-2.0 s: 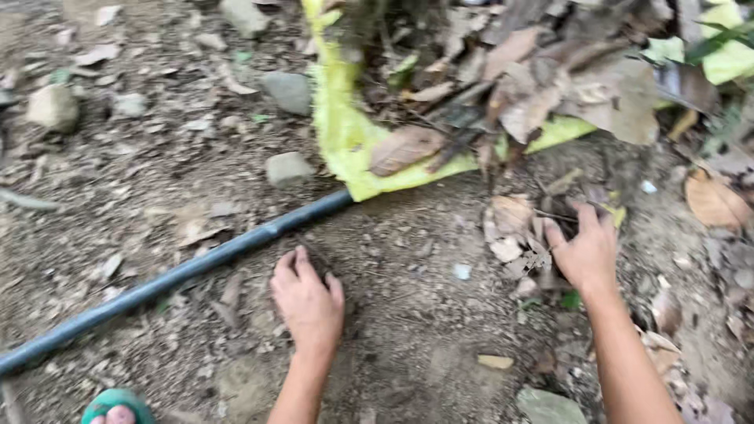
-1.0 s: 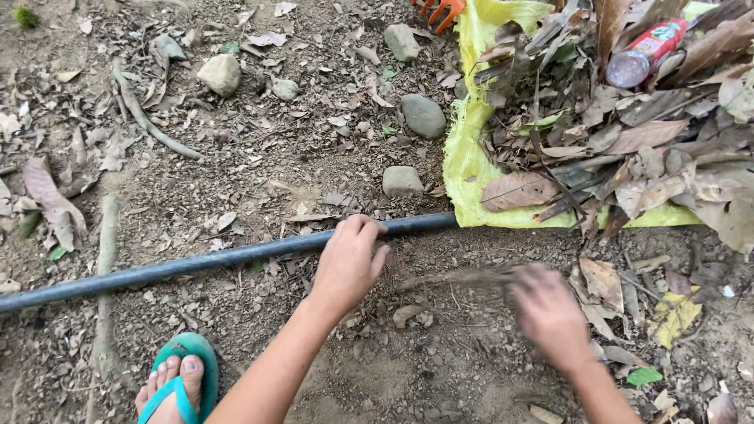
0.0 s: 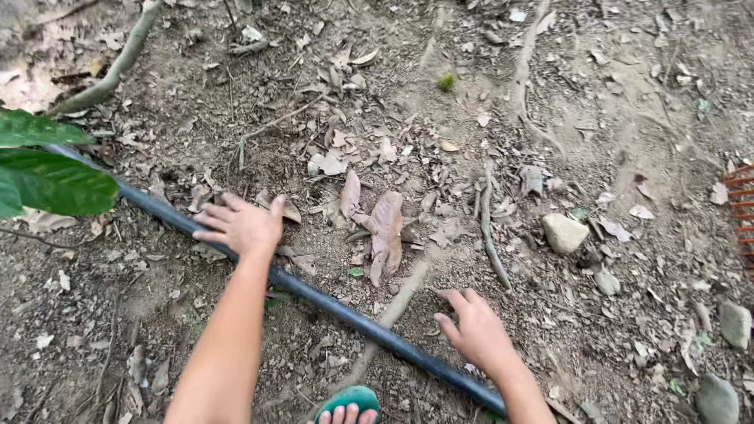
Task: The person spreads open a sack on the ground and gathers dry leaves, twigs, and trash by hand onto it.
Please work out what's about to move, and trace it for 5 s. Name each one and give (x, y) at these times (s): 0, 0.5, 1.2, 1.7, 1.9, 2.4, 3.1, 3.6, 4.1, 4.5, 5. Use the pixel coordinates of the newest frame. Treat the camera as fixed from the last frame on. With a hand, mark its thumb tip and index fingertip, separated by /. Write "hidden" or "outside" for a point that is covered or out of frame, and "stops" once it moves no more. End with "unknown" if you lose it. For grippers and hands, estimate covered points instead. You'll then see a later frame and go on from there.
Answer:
bunch of long brown dry leaves: (379, 230) (410, 218) (395, 217) (404, 227) (401, 236) (404, 175) (402, 201) (560, 265) outside outside outside
left hand: (281, 195)/(220, 193) (408, 202)/(387, 170) (373, 117)/(354, 89) (418, 229)/(413, 184) (405, 282)/(410, 201) (431, 196)/(428, 120) (413, 194)/(401, 163) (583, 217)/(579, 206) outside outside outside
right hand: (439, 315)/(444, 292) (427, 278)/(430, 265) (440, 240)/(440, 234) (461, 176)/(476, 153) (435, 205)/(454, 174) (494, 190)/(503, 181) (424, 179)/(413, 168) (595, 236)/(580, 214) outside outside outside

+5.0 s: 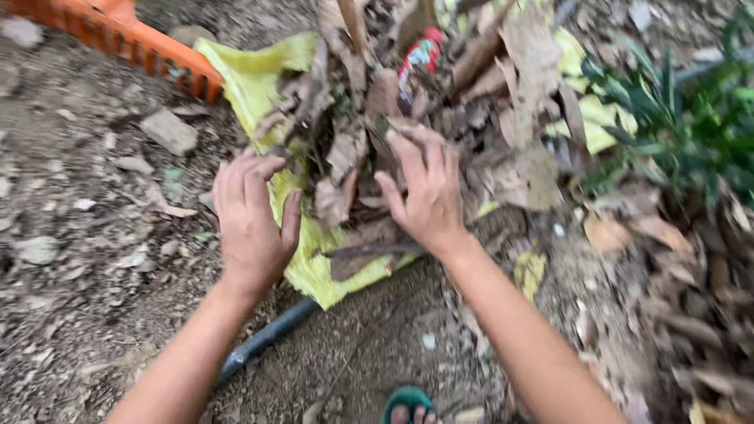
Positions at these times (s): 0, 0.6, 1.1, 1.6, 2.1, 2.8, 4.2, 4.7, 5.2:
bunch of small tan leaves and twigs: (471, 297) (471, 297) (471, 297) (501, 297) (518, 319) (532, 325) hidden hidden hidden
yellow leaf with bits of debris: (529, 273) (529, 273) (529, 273) (529, 273) (529, 273) (529, 273) (529, 273) (527, 295) (525, 318)
left hand: (294, 195)/(276, 165) (442, 389)/(451, 337) (493, 359)/(500, 344) (508, 329)/(482, 274) (507, 409)/(506, 318) (529, 317)/(525, 286) (556, 150)/(546, 77) (508, 272)/(519, 243) (512, 325)/(521, 308)
right hand: (382, 177)/(397, 135) (539, 372)/(613, 349) (519, 359)/(543, 341) (556, 345)/(573, 341) outside (545, 325)/(557, 305) (571, 257)/(566, 253) (489, 303)/(505, 278) (522, 336)/(534, 329)

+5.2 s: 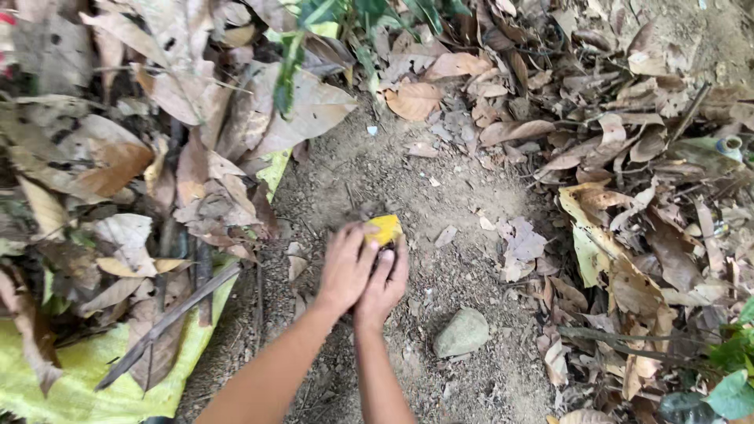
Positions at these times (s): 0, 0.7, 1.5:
yellow leaf with bits of debris: (383, 231) outside outside
left hand: (374, 247)/(373, 225) outside (43, 266)/(14, 234)
right hand: (385, 253)/(395, 234) (37, 4)/outside (103, 243)/outside

